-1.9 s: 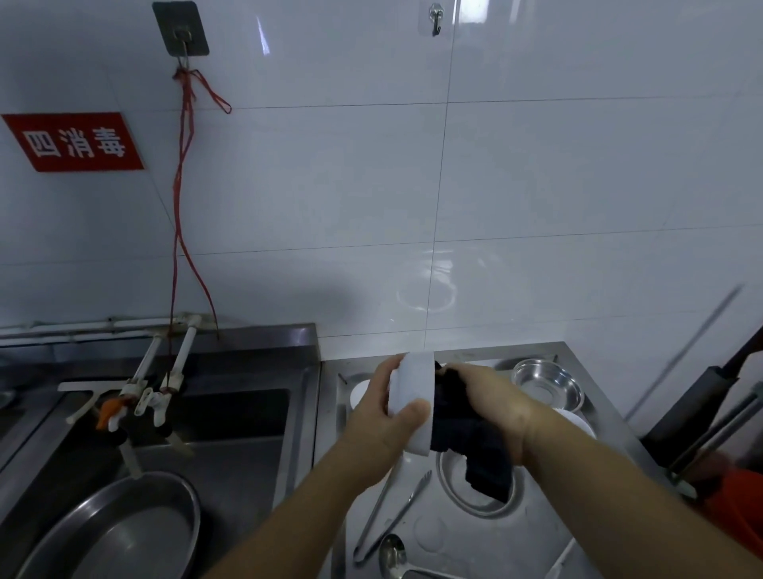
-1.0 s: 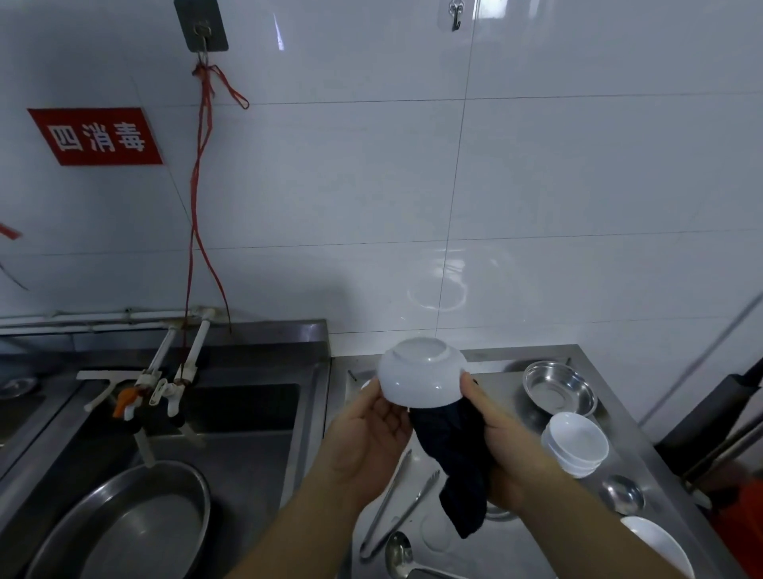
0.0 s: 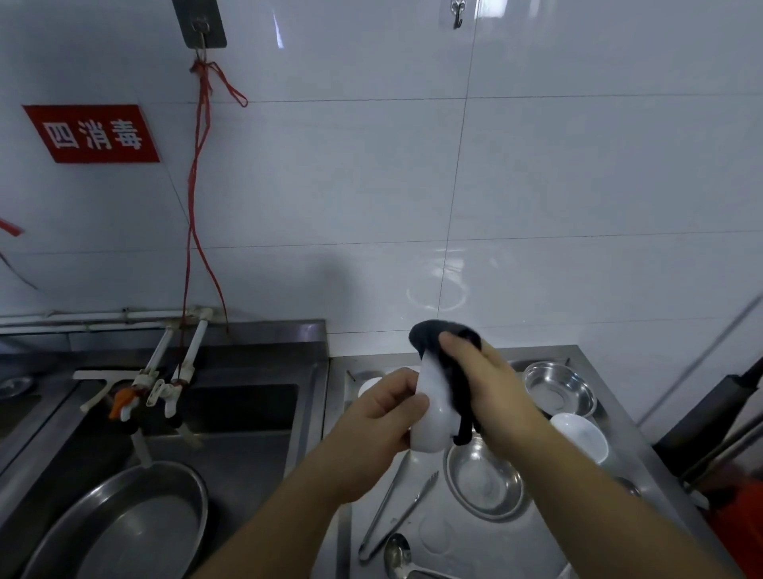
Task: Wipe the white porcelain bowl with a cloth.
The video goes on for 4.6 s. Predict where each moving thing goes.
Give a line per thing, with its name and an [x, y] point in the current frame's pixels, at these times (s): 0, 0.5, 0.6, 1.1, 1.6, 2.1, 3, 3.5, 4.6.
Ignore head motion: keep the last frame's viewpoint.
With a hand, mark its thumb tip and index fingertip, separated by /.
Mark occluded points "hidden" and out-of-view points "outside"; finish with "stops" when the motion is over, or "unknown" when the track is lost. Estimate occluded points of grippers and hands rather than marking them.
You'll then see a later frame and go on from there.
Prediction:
white porcelain bowl: [434, 408] [446, 395] [442, 396] [451, 389] [447, 381] [436, 381] [489, 427] [621, 486] [669, 558]
dark cloth: [451, 358] [475, 411] [476, 400] [473, 425] [478, 414] [469, 422] [521, 487] [680, 538] outside
left hand: [420, 393]/[438, 387] [430, 382]/[442, 364] [418, 364]/[437, 359] [443, 398]/[450, 383] [448, 424]/[455, 411] [454, 415]/[448, 421] [448, 424]/[464, 415] [583, 473]/[595, 462] [628, 545]/[634, 540]
right hand: [439, 338]/[422, 334] [470, 341]/[430, 362] [465, 336]/[430, 356] [469, 350]/[445, 367] [474, 364]/[456, 378] [464, 366]/[450, 377] [528, 422]/[519, 427] [665, 501]/[681, 496] outside/[716, 555]

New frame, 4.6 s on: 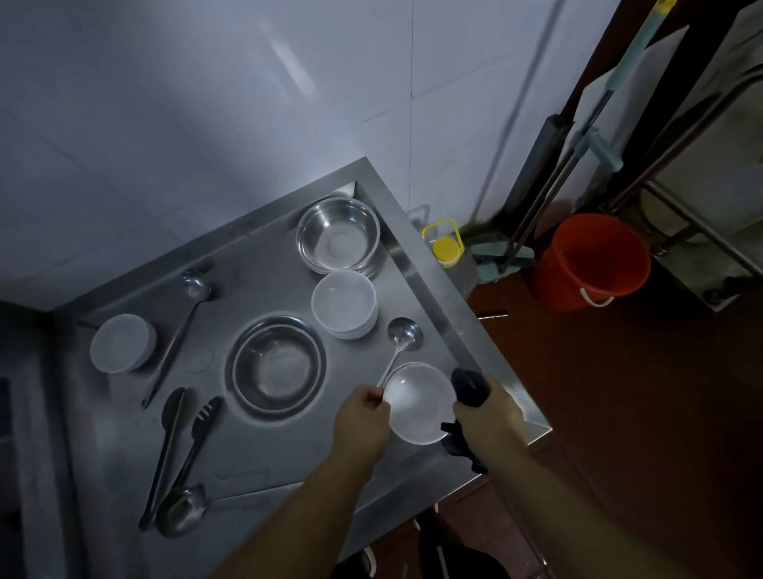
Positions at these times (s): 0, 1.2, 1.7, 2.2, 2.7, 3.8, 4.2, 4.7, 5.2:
white porcelain bowl: [420, 402] [418, 383] stops
white porcelain bowl: [123, 343] [123, 343] [123, 343] [126, 342] [109, 376] outside outside outside outside
dark cloth: [467, 415] [253, 387] [185, 382] [196, 375] [158, 374] outside outside outside outside
left hand: [383, 408]/[389, 400] [179, 455]/[176, 438] [110, 421]/[108, 409] [119, 365]/[124, 370] [97, 397]/[109, 396] outside/[20, 465] outside outside outside
right hand: [464, 407]/[464, 376] [265, 398]/[256, 382] [191, 385]/[192, 374] [201, 381]/[202, 371] [143, 372]/[158, 361] outside outside outside outside

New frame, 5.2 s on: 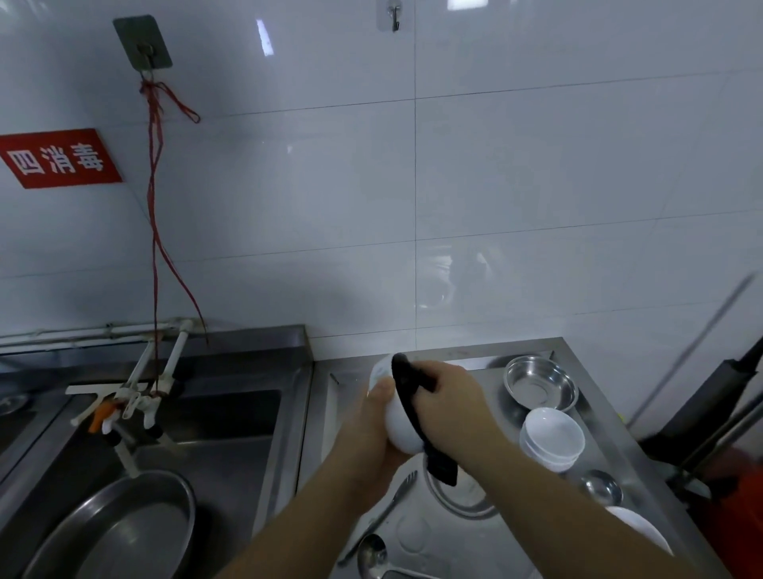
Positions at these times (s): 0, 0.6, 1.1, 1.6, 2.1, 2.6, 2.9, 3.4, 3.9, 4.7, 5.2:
white porcelain bowl: [393, 408] [408, 405] [425, 401] [442, 407] [428, 384] [414, 388] [429, 435] [449, 376] [452, 382] [465, 369] [452, 366]
dark cloth: [417, 408] [449, 429] [481, 454] [480, 465] [471, 465] [437, 379] [435, 386] [464, 422] [455, 434] [479, 421] [481, 413]
left hand: [403, 376]/[417, 378] [419, 371]/[437, 373] [442, 383]/[430, 350] [469, 443]/[448, 359] [394, 379]/[418, 382] [423, 385]/[440, 374] [445, 412]/[458, 382] [450, 387]/[457, 361] [435, 369]/[452, 363] [466, 409]/[479, 385] [464, 405]/[457, 410]
right hand: [403, 377]/[395, 391] [422, 379]/[411, 392] [432, 388]/[423, 405] [452, 371]/[426, 390] [464, 378]/[437, 391] [429, 390]/[424, 358] [426, 401]/[416, 366] [472, 337]/[439, 354] [470, 343]/[436, 359] [477, 348]/[453, 366] [488, 360]/[458, 367]

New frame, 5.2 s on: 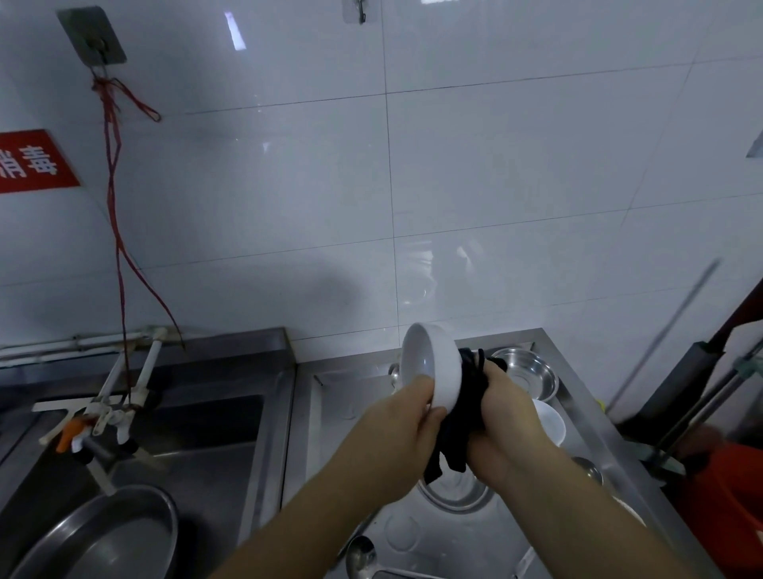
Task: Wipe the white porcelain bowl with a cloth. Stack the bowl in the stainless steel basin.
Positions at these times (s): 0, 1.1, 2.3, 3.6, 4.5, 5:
white porcelain bowl: [429, 367] [426, 448] [645, 516] [616, 529] stops
dark cloth: [460, 412] [470, 504] [698, 544] [683, 498] [422, 548] outside
left hand: [442, 406]/[435, 411] [385, 435]/[396, 425] [609, 505]/[605, 500] [578, 511]/[568, 503] outside outside
right hand: [466, 359]/[437, 366] [460, 445]/[470, 440] [691, 515]/[696, 499] [693, 511]/[696, 501] [427, 566]/[426, 547] outside

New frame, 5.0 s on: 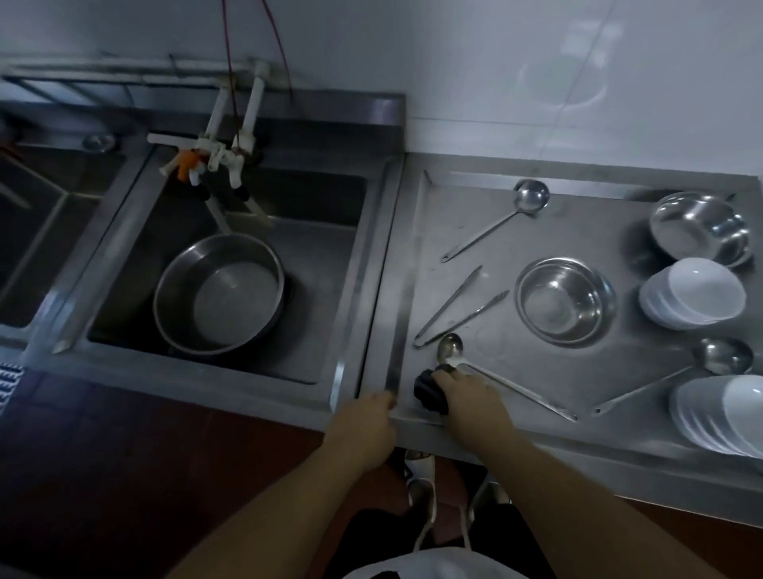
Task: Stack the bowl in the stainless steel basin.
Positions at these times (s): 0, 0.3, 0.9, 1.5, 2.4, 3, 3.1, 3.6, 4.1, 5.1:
white porcelain bowl: [746, 414] [746, 414] [746, 414] [746, 414] [746, 414] [748, 418] [755, 418] [753, 417] outside [730, 192]
dark cloth: [430, 390] [431, 404] [447, 408] stops
stack of white bowls: [721, 415] [721, 415] [721, 415] [721, 415] [721, 415] [751, 419] [759, 419] outside outside outside
left hand: [386, 417]/[393, 403] [374, 415]/[373, 398] [466, 376]/[463, 355] [744, 457]/[722, 421] outside/[734, 392] [728, 399]/[734, 407] [741, 399]/outside [742, 374]/[707, 406] outside [722, 169]/[709, 195]
right hand: [443, 405]/[434, 375] [404, 449]/[408, 398] [533, 381]/[543, 361] outside outside outside/[760, 410] outside/[756, 412] outside/[743, 410] outside outside/[742, 202]

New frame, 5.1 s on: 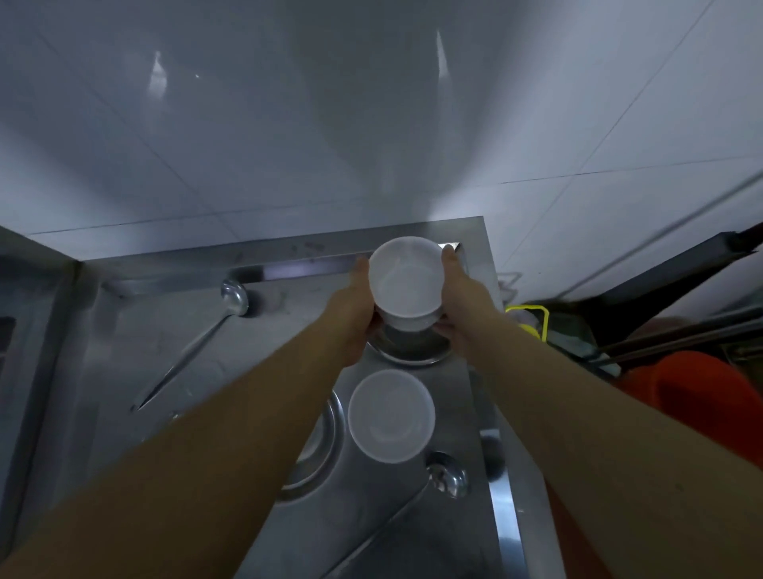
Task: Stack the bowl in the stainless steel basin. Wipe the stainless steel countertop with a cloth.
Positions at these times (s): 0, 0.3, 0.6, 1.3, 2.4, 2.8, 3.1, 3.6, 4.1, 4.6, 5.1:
stack of white bowls: [408, 284] [411, 290] [412, 292] [414, 317] stops
stack of white bowls: [391, 415] [391, 415] [391, 415] [392, 412] [415, 263] [415, 266] stops
steel ladle: [403, 510] [403, 510] [403, 510] [403, 510] [403, 510] [403, 510] [403, 510] [403, 510] [403, 510] [417, 507] [308, 569]
left hand: [378, 257]/[392, 280] [382, 266]/[391, 288] [381, 266]/[388, 292] [350, 408]/[360, 408] [374, 242]/[389, 260] [372, 252]/[382, 271] [372, 248]/[379, 271] [366, 427]/[352, 410] [381, 568]/[373, 550] [384, 529]/[382, 521] outside
right hand: [447, 245]/[437, 275] [446, 252]/[435, 279] [452, 259]/[437, 284] [430, 389]/[416, 406] [469, 225]/[445, 264] [463, 232]/[441, 274] [470, 240]/[447, 278] [451, 426]/[447, 422] outside outside outside

